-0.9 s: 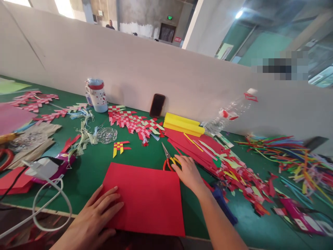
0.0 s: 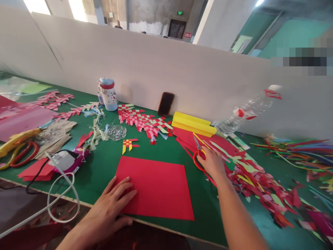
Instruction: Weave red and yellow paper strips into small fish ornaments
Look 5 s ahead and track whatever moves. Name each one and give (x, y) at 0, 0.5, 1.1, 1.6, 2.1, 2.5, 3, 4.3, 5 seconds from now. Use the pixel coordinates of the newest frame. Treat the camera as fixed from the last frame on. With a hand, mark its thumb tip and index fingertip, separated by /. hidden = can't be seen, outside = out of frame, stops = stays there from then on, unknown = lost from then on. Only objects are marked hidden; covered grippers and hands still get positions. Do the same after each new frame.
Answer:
red paper sheet: (153, 187) (160, 182) stops
red and yellow woven paper fish: (128, 144) (128, 144) (132, 145) (154, 152) (157, 150) (154, 150) (159, 149) (162, 153) (162, 156)
left hand: (128, 213)/(138, 192) (134, 168)/(140, 160) (133, 144)/(133, 141) (159, 149)/(154, 139) (159, 149)/(155, 140) (158, 150)/(154, 141) (156, 145)/(154, 149) (162, 157)/(160, 152) (155, 154)/(160, 157)
right hand: (200, 155)/(200, 147) (183, 160)/(180, 152) (174, 163)/(169, 160) (157, 156)/(155, 161) (160, 156)/(160, 164) (164, 154)/(160, 164) (163, 156)/(162, 163) (166, 156)/(166, 157) (170, 157)/(166, 156)

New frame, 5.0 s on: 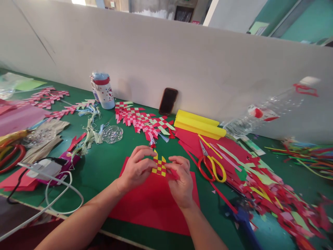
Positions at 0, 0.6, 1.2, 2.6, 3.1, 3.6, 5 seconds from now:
red and yellow woven paper fish: (160, 167) (159, 162) (160, 175) (148, 211) stops
blue hot glue gun: (244, 220) (244, 220) (244, 220) (251, 224) outside (191, 231) (181, 226)
left hand: (151, 164)/(157, 168) (158, 164)/(156, 164) (152, 169)/(158, 174) (144, 215)/(149, 213) (146, 215)/(154, 211) (147, 215)/(152, 212) (146, 215)/(148, 215)
right hand: (169, 168)/(165, 166) (164, 168)/(164, 163) (192, 177)/(188, 172) (254, 234)/(253, 219) outside outside/(189, 240) (185, 241)/(179, 234)

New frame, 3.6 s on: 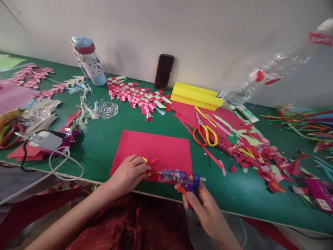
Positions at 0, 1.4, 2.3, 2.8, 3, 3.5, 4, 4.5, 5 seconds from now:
blue hot glue gun: (183, 180) (174, 176) (172, 178) (174, 174) (178, 174) (199, 170) (278, 188) (262, 187) (245, 186)
left hand: (147, 172)/(151, 170) (145, 172)/(148, 172) (144, 172)/(147, 170) (143, 171)/(147, 175) (142, 172)/(149, 172) (141, 178)/(150, 174) (136, 174)/(145, 172) (129, 172)/(130, 175) (138, 182)/(144, 166)
right hand: (188, 191)/(182, 186) (177, 186)/(173, 183) (174, 189)/(173, 184) (178, 182)/(175, 190) (181, 181)/(177, 187) (206, 178)/(200, 182) (260, 188)/(268, 181) (215, 180)/(218, 162) (149, 186)/(147, 172)

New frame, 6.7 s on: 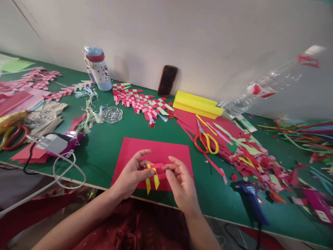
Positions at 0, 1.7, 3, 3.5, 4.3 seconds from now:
red and yellow woven paper fish: (151, 173) (138, 162) (141, 162) (141, 162) (143, 163)
scissors with one red and one yellow handle: (204, 138) (223, 151) (164, 194) stops
left hand: (155, 169)/(150, 152) (140, 159)/(138, 147) (143, 159)/(139, 150) (143, 159)/(139, 150) (146, 160)/(142, 152)
right hand: (169, 170)/(169, 158) (215, 155)/(219, 140) (163, 202)/(161, 181) stops

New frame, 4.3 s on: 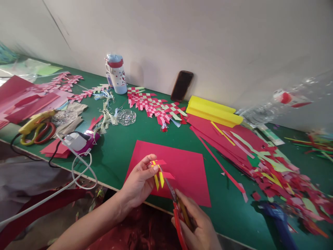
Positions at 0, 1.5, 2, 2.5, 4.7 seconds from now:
red and yellow woven paper fish: (157, 169) (154, 169) (162, 177) (165, 182) (148, 169)
scissors with one red and one yellow handle: (176, 205) (207, 179) (231, 178) stops
left hand: (160, 167)/(155, 158) (155, 165)/(152, 156) (166, 175)/(160, 163) (169, 179)/(164, 168) (152, 165)/(158, 151)
right hand: (175, 215)/(174, 190) (205, 190)/(210, 173) (192, 175)/(187, 174) (170, 180)/(170, 184) (258, 183)/(275, 167)

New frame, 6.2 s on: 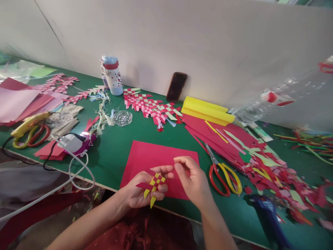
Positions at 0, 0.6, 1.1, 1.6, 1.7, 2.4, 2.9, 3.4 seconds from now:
red and yellow woven paper fish: (157, 182) (153, 176) (148, 172) (150, 170) (151, 170) (163, 171) (168, 175) (163, 171)
left hand: (159, 184)/(170, 169) (152, 164)/(165, 160) (143, 152)/(163, 153) (145, 151)/(159, 151) (147, 151)/(160, 153) (155, 156)/(160, 156) (167, 183)/(167, 162) (168, 178)/(164, 162)
right hand: (178, 163)/(175, 165) (207, 157)/(202, 171) (260, 177)/(255, 180) (226, 170)/(227, 169) (211, 167)/(211, 165) (172, 175)/(169, 173) (184, 175)/(176, 169) (198, 176)/(195, 169)

